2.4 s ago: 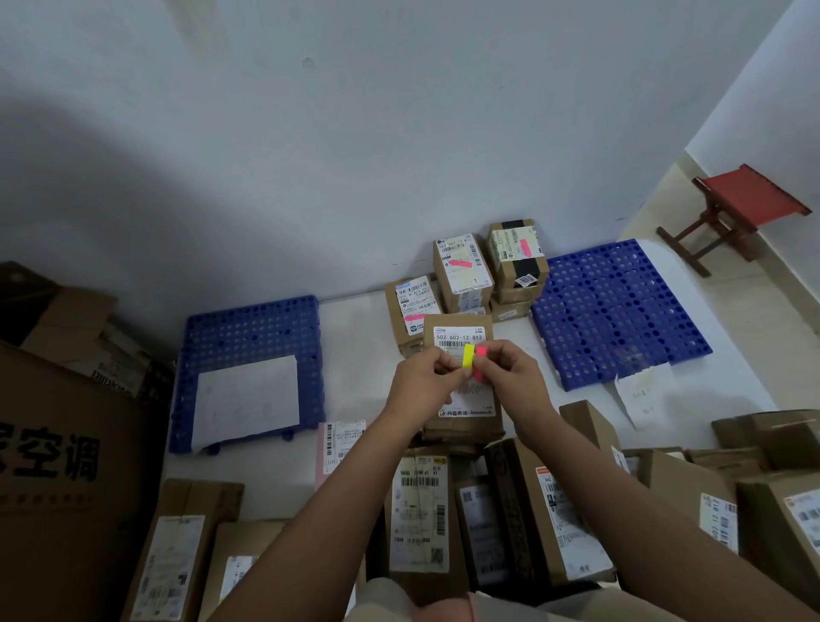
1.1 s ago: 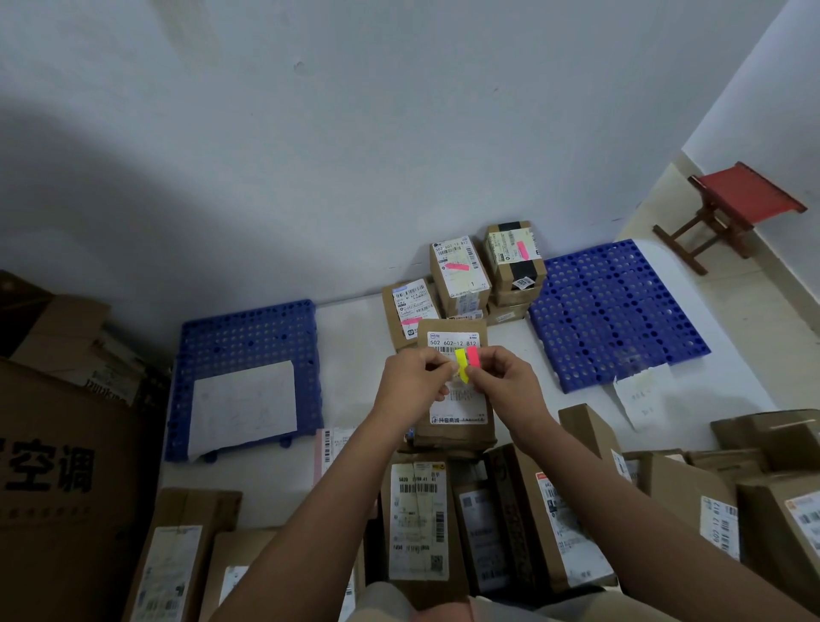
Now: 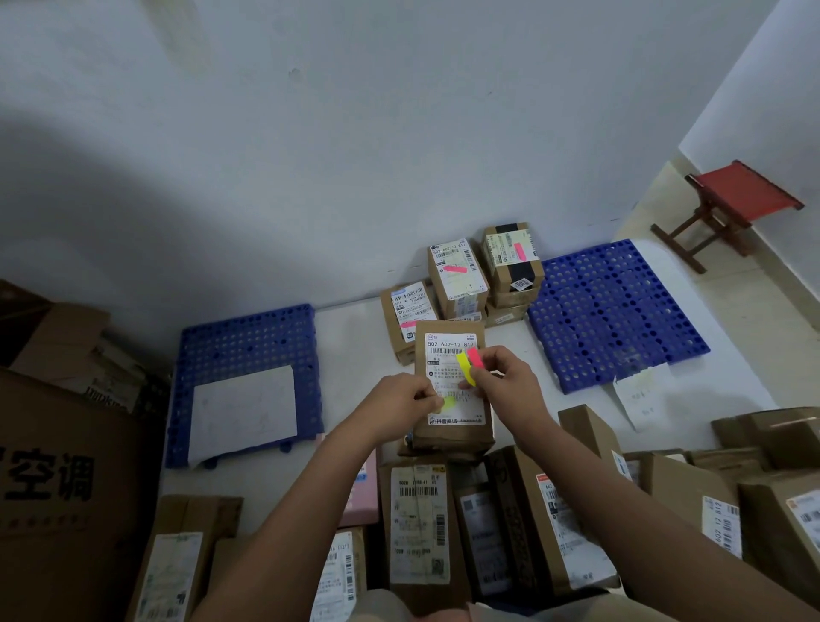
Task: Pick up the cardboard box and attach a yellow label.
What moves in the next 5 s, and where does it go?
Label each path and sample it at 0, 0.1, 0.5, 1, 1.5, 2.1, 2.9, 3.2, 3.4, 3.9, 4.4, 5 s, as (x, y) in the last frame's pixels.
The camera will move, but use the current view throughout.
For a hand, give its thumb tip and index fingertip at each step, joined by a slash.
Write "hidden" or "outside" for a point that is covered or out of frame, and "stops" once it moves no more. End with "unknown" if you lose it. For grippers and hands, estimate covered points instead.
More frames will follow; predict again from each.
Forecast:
pad of yellow and pink sticky labels: (470, 364) (468, 367) (458, 378) (484, 352) (484, 323) (476, 340) (464, 365) (470, 372) (461, 372) (476, 380) (490, 387) (466, 397)
brown cardboard box with white shipping label: (452, 383) (452, 383) (452, 383) (446, 380) (373, 313) (406, 293) stops
small cardboard box with blue-cornered label: hidden hidden hidden (461, 407) (461, 407) (461, 407) (410, 376) (407, 369) (421, 392) (429, 395) (428, 398) (420, 406)
yellow sticky label: (447, 403) (447, 403) (444, 409) (436, 405) (371, 325) (402, 307) stops
left hand: (441, 396)/(435, 406) (442, 395)/(434, 404) (438, 396)/(426, 406) (437, 381)/(418, 348) (372, 329)/(350, 321) (378, 318)/(361, 322) (392, 372)/(381, 346) (395, 372)/(362, 338) (402, 383)/(387, 347) (413, 418)/(398, 350) (418, 410)/(385, 358) (442, 396)/(442, 395)
right hand: (469, 362)/(469, 364) (465, 361)/(468, 365) (453, 374)/(458, 378) (483, 361)/(479, 355) (486, 324)/(484, 320) (496, 370)/(485, 376) (459, 374)/(453, 379) (466, 378)/(460, 377) (460, 388)/(457, 382) (467, 388)/(466, 385) (497, 387)/(484, 380) (462, 402)/(460, 400)

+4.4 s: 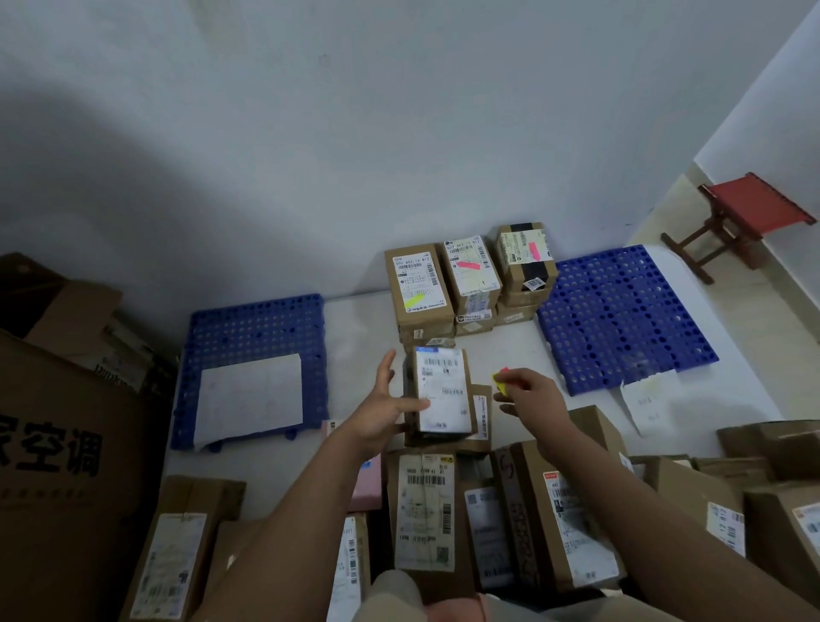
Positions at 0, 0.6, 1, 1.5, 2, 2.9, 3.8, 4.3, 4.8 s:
pad of yellow and pink sticky labels: (501, 383) (477, 392) (466, 389) (463, 389) (464, 386) (458, 383) (445, 408) (488, 380) (486, 349)
small cardboard box with blue-cornered label: (439, 391) (432, 398) (432, 398) (432, 398) (432, 398) (432, 398) (432, 398) (432, 398) (430, 359)
yellow sticky label: hidden hidden hidden hidden hidden (451, 380) (423, 425) (425, 422) (416, 383)
left hand: (429, 403)/(396, 350) (454, 390)/(454, 388) (460, 396)/(457, 400) (448, 392)/(453, 398) (447, 389)/(452, 396) (443, 383)/(442, 392) (417, 421)/(410, 426) (404, 388)/(391, 396) (422, 384)/(397, 334)
right hand: (508, 384)/(495, 377) (473, 397)/(471, 394) (466, 393)/(459, 391) (460, 388)/(457, 389) (460, 386)/(457, 388) (456, 387)/(455, 381) (443, 412)/(438, 405) (486, 380)/(485, 378) (484, 348)/(478, 348)

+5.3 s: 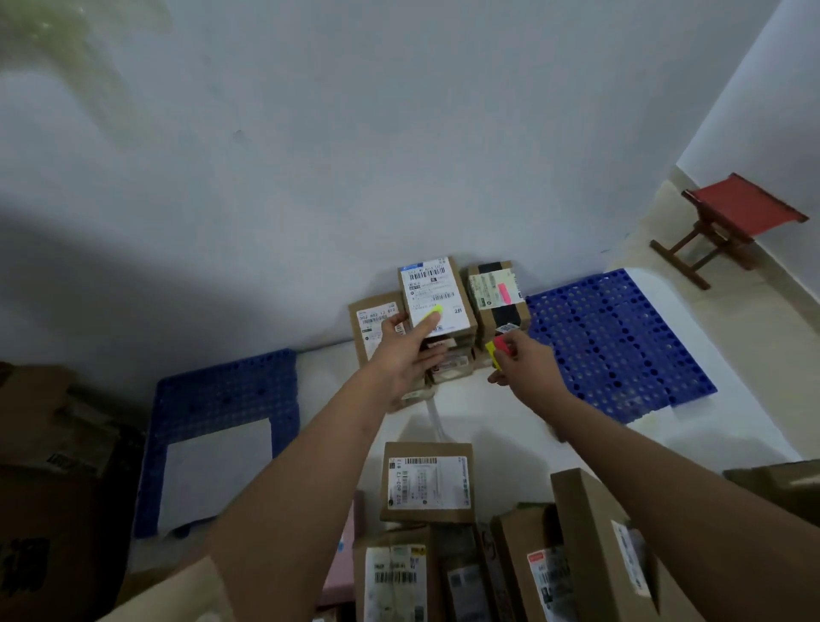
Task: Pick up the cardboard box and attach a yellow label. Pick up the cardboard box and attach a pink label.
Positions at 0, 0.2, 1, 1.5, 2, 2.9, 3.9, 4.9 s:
pad of yellow and pink sticky labels: (497, 349) (494, 357) (436, 514) (428, 482) (454, 448) (472, 439) (469, 452) (363, 477)
long taped cardboard box with yellowish label: (395, 580) (395, 580) (403, 619) (394, 579) (362, 469) (357, 467) (399, 467) (393, 469)
left hand: (441, 317)/(415, 316) (444, 310)/(416, 315) (376, 558)/(364, 534) (337, 507)/(343, 504) (393, 547)/(387, 470) (331, 452)/(315, 405) (383, 447)/(366, 429) (354, 474)/(363, 475)
right hand: (497, 348)/(497, 344) (494, 354)/(491, 350) (437, 514)/(433, 513) (429, 473)/(424, 488) (455, 455)/(457, 448) (463, 445)/(457, 433) (466, 452)/(465, 446) (371, 479)/(378, 480)

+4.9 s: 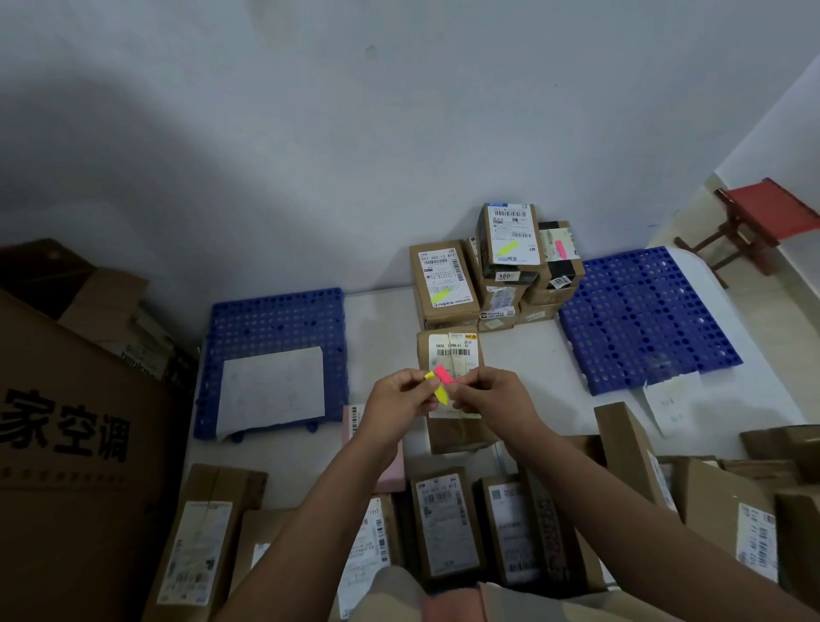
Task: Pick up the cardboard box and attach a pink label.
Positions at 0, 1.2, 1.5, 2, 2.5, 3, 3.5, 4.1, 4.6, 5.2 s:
pad of yellow and pink sticky labels: (439, 382) (407, 386) (419, 402) (430, 407) (434, 374) (482, 390) (434, 365) (495, 383) (489, 388) (475, 402)
long taped cardboard box with yellowish label: (455, 389) (455, 389) (455, 389) (455, 389) (455, 389) (456, 387) (373, 352) (386, 303) stops
wide cardboard box with white shipping label: (477, 445) (477, 445) (477, 445) (477, 445) (477, 445) (477, 445) (477, 445) (477, 445) (455, 388) (442, 376)
pink sticky label: (443, 375) (467, 383) (449, 377) (447, 384) (447, 385) (447, 386) (362, 342) (380, 301) stops
left hand: (434, 378)/(440, 381) (406, 372)/(411, 381) (425, 392)/(431, 379) (433, 401)/(448, 375) (433, 364)/(430, 353) (457, 385)/(444, 376) (368, 377)/(352, 357) (395, 337)/(373, 317) (434, 392)/(413, 403) (417, 390)/(412, 377)
right hand: (448, 385)/(452, 388) (472, 375)/(473, 380) (456, 373)/(464, 369) (455, 380)/(465, 374) (451, 359)/(447, 375) (486, 372)/(486, 386) (442, 360)/(443, 369) (503, 379)/(497, 384) (492, 381)/(492, 389) (475, 387)/(475, 398)

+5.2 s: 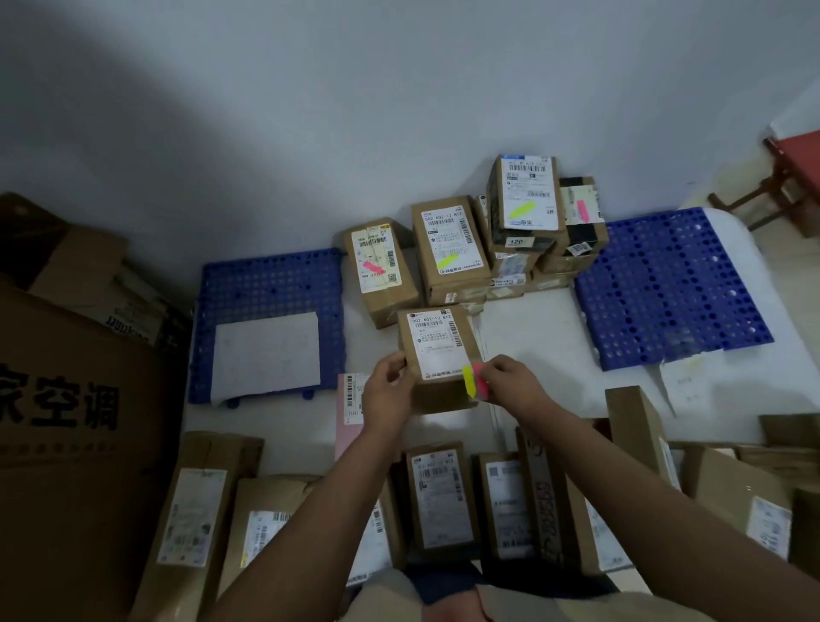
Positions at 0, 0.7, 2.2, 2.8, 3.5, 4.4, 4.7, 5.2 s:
pad of yellow and pink sticky labels: (475, 381) (407, 426) (385, 394) (377, 392) (319, 395) (336, 399) (354, 299) (413, 230)
wide cardboard box with white shipping label: (439, 355) (369, 389) (367, 393) (367, 393) (367, 393) (366, 381) (385, 279) (456, 215)
pink sticky label: hidden hidden (390, 391) (396, 381) (370, 415) (376, 401) (395, 306) (459, 220)
left hand: (414, 366)/(409, 351) (345, 397)/(322, 378) (376, 391)/(380, 391) (368, 388)/(371, 390) (312, 393)/(319, 396) (330, 394)/(334, 399) (347, 296)/(348, 306) (407, 228)/(407, 229)
right hand: (476, 365)/(475, 377) (406, 408)/(412, 422) (401, 392)/(398, 401) (398, 387)/(398, 390) (373, 413)/(377, 404) (392, 393)/(395, 380) (411, 307)/(420, 277) (469, 259)/(491, 249)

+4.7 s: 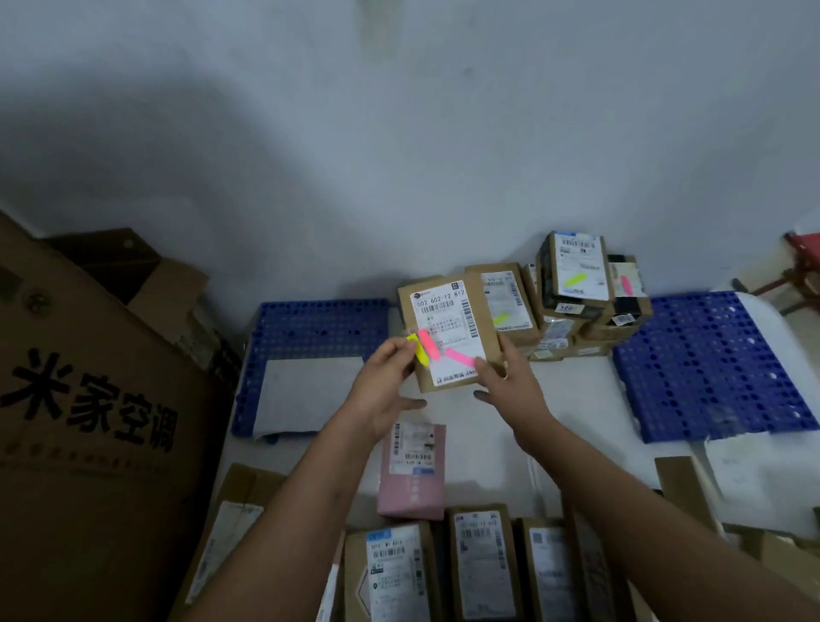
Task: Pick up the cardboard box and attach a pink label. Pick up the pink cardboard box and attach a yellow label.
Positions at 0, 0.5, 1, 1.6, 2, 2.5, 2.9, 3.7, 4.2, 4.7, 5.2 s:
pad of yellow and pink sticky labels: (424, 346) (478, 289) (448, 419) (465, 445) (465, 447) (478, 431) (529, 392) (521, 421) (530, 438) (547, 488) (545, 497)
wide cardboard box with white shipping label: (450, 331) (514, 279) stops
pink cardboard box: (413, 469) (413, 469) (413, 469) (414, 466) (442, 448) (475, 416) (453, 414) (472, 404) (482, 420) (498, 499) (498, 537)
slim cardboard box: (687, 491) (687, 491) (687, 491) (664, 451) (599, 446) stops
pink sticky label: (460, 357) (519, 284) stops
left hand: (417, 343)/(418, 352) (472, 287)/(474, 288) (441, 416)/(446, 420) (405, 459)/(381, 456) (429, 459)/(425, 421) (458, 432)/(457, 393) (440, 422)/(422, 366) (462, 376)/(437, 341) (470, 386)/(439, 355) (481, 469)/(458, 439) (463, 473)/(460, 454)
right hand: (475, 359)/(483, 331) (528, 320)/(545, 312) (448, 426)/(446, 436) (464, 451)/(463, 460) (462, 447)/(452, 452) (473, 445)/(466, 441) (523, 398)/(517, 397) (510, 435)/(498, 430) (518, 452)/(504, 446) (544, 505)/(529, 501) (538, 508)/(535, 509)

